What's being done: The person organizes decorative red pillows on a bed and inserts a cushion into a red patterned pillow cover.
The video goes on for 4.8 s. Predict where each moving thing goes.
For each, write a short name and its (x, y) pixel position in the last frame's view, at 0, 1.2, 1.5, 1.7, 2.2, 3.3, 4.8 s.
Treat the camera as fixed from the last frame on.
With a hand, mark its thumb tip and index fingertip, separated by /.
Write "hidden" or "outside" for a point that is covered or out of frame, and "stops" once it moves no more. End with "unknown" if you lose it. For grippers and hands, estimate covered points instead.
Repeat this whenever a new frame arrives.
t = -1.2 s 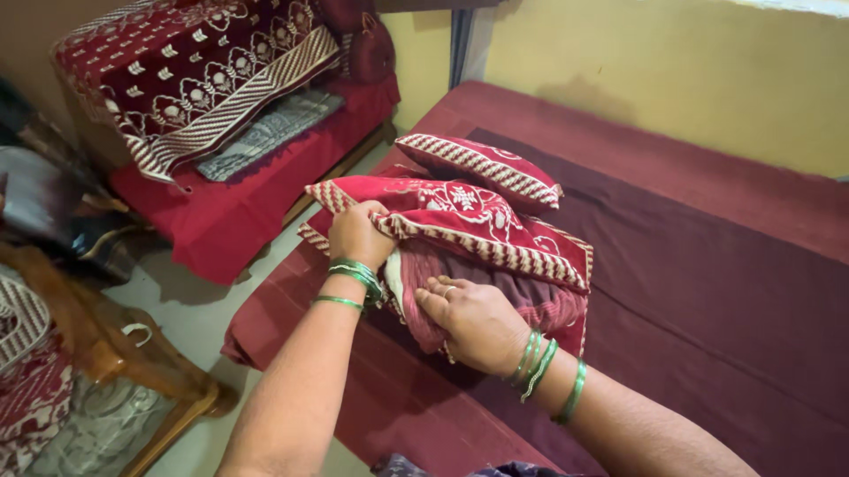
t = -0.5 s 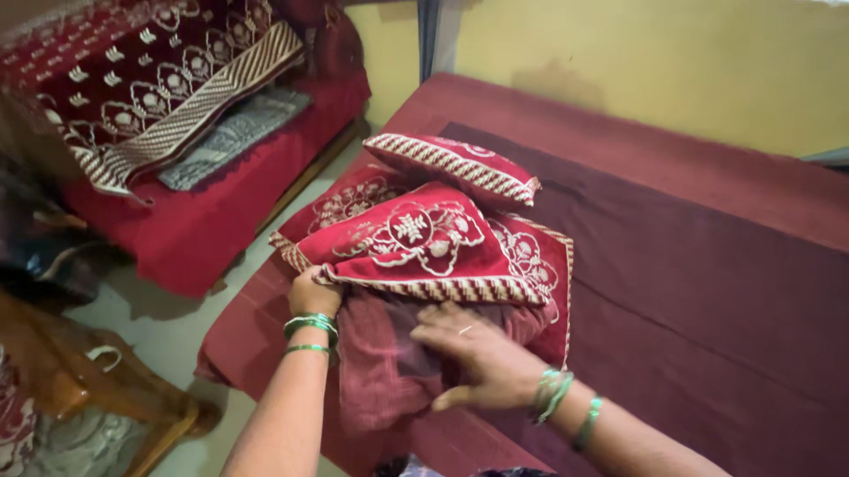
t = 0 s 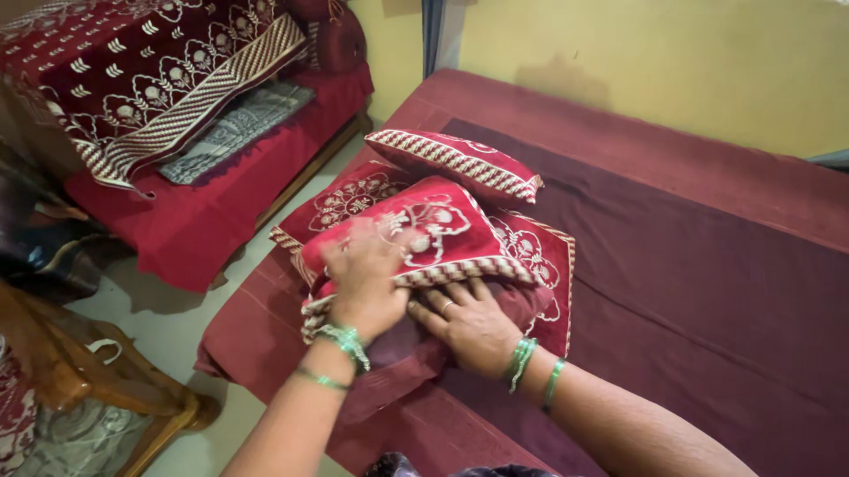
red floral pillow cover: (418, 238) (386, 235) (369, 231) (367, 221) (362, 305) (371, 313) (445, 269)
plain maroon cushion insert: (409, 347) (422, 335) (426, 350) (437, 345) (449, 354) (492, 338) (553, 305)
left hand: (392, 286)/(405, 239) (402, 260)/(402, 246) (410, 251)/(415, 241) (381, 224)/(386, 212) (296, 251)/(304, 242) (245, 217)/(265, 231) (360, 282)/(349, 290)
right hand: (450, 338)/(415, 304) (460, 295)/(485, 276) (451, 290)/(447, 275) (454, 293)/(435, 280) (468, 341)/(448, 322) (496, 296)/(507, 287) (526, 336)/(548, 334)

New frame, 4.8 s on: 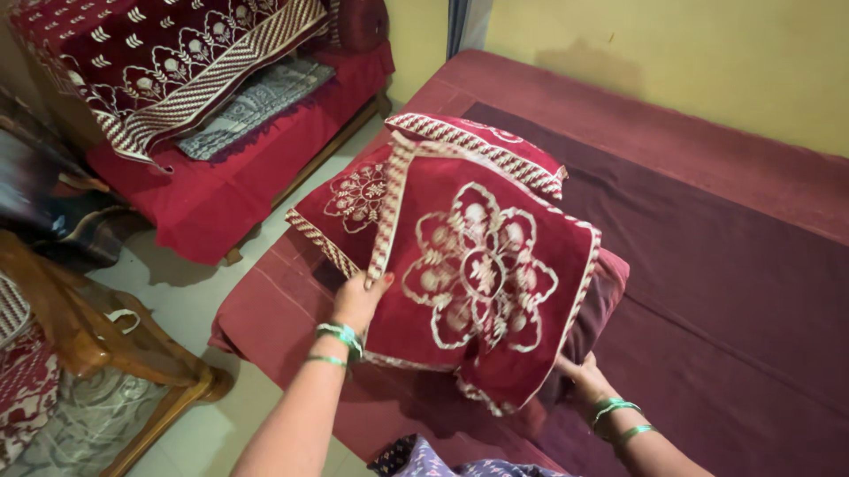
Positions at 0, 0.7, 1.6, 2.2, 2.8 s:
red floral pillow cover: (478, 272) (476, 226) (475, 264) (505, 281) (477, 291)
plain maroon cushion insert: (586, 318) (576, 315) (622, 310) (622, 332) (586, 368)
left hand: (391, 279)/(380, 285) (362, 223)/(354, 236) (358, 257)/(344, 270) (476, 243)/(470, 250) (426, 241)/(432, 239)
right hand: (557, 348)/(578, 346) (561, 331)/(558, 343) (634, 347)/(638, 342) (599, 323)/(606, 270) (614, 310)/(618, 268)

